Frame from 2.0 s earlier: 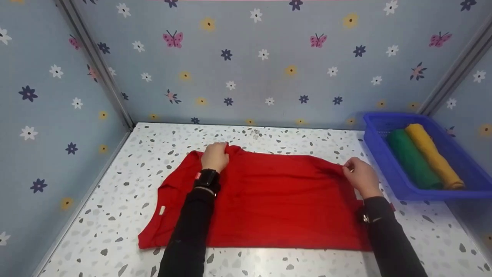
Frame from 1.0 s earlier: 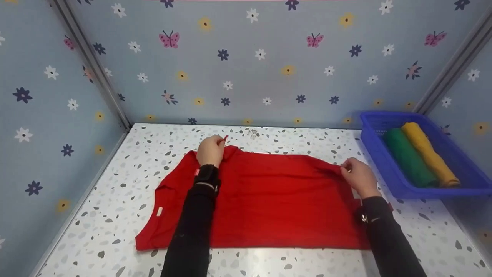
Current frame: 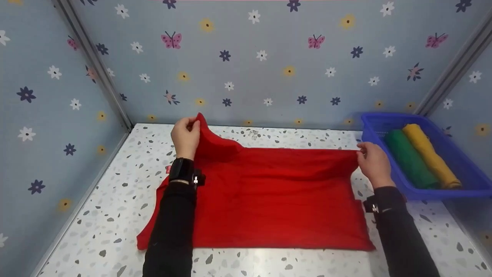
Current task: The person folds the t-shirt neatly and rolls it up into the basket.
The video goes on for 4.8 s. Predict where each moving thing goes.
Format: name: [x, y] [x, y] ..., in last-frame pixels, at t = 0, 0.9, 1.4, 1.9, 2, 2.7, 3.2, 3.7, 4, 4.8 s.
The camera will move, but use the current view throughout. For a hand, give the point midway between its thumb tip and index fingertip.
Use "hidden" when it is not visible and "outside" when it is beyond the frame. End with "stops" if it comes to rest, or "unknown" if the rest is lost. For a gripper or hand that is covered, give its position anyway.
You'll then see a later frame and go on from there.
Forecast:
red t-shirt: [261, 198] [261, 200] [261, 206] [260, 209] stops
left hand: [192, 116] [170, 128] [167, 158] [157, 182] [157, 185] [162, 206] [162, 217] [168, 229] [166, 223] [185, 188]
right hand: [353, 146] [353, 153] [354, 167] [352, 182] [352, 185] [351, 195] stops

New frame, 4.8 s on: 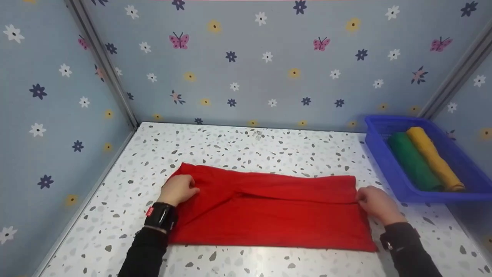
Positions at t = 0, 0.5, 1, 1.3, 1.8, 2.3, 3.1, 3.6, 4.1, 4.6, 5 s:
red t-shirt: [263, 209] [263, 209] [263, 210] [263, 209] [263, 209] [263, 209] [263, 209] [264, 209] [263, 207] [266, 201] [267, 196]
left hand: [189, 185] [192, 187] [202, 205] [211, 217] [215, 225] [210, 220] [196, 221] [198, 211] [203, 196] [207, 180] [211, 172]
right hand: [353, 199] [353, 198] [353, 198] [353, 198] [353, 198] [349, 197] [332, 202] [332, 202] stops

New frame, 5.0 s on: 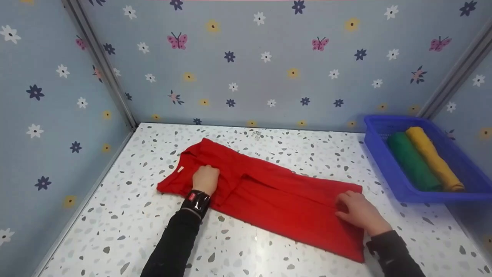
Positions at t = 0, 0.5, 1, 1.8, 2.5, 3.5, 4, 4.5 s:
red t-shirt: [266, 197] [266, 196] [267, 196] [267, 196] [273, 190] stops
left hand: [210, 172] [212, 168] [217, 179] [225, 194] [233, 176] [236, 168] [237, 172] [247, 179]
right hand: [330, 206] [330, 207] [328, 205] [316, 201] [313, 204] [311, 207] [307, 196] [287, 175]

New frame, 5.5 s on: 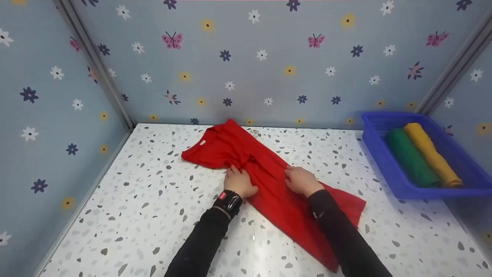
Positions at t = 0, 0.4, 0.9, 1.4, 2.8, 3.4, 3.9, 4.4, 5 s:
left hand: [244, 174] [246, 168] [247, 166] [254, 180] [267, 201] [257, 185] [255, 176] stops
right hand: [280, 172] [281, 178] [279, 182] [277, 178] [271, 164] [281, 174] [283, 185] [281, 192] [278, 185]

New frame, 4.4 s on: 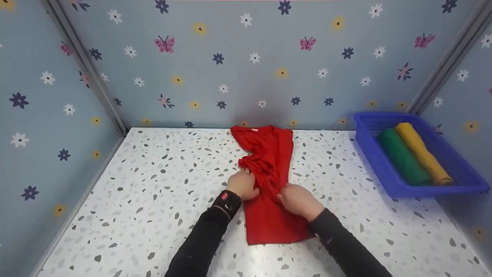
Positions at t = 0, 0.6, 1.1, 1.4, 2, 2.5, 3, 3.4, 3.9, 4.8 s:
red t-shirt: [270, 185] [269, 185] [269, 176] [268, 176] [268, 177] [267, 178] [267, 178] [267, 178] [267, 178] [262, 177]
left hand: [249, 179] [251, 177] [249, 170] [249, 170] [247, 180] [240, 205] [243, 210] [242, 211] [241, 211] [231, 208]
right hand: [276, 194] [273, 187] [274, 177] [273, 177] [285, 181] [309, 201] [310, 208] [311, 208] [309, 207] [301, 205]

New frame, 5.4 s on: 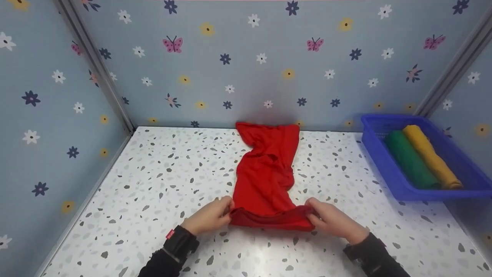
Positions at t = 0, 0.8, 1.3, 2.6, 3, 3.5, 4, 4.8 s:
red t-shirt: [266, 179] [268, 189] [269, 187] stops
left hand: [225, 211] [225, 224] [225, 210] [218, 203] [220, 217] [229, 226] stops
right hand: [301, 209] [298, 219] [298, 205] [304, 199] [309, 220] [298, 229] [299, 224] [302, 228]

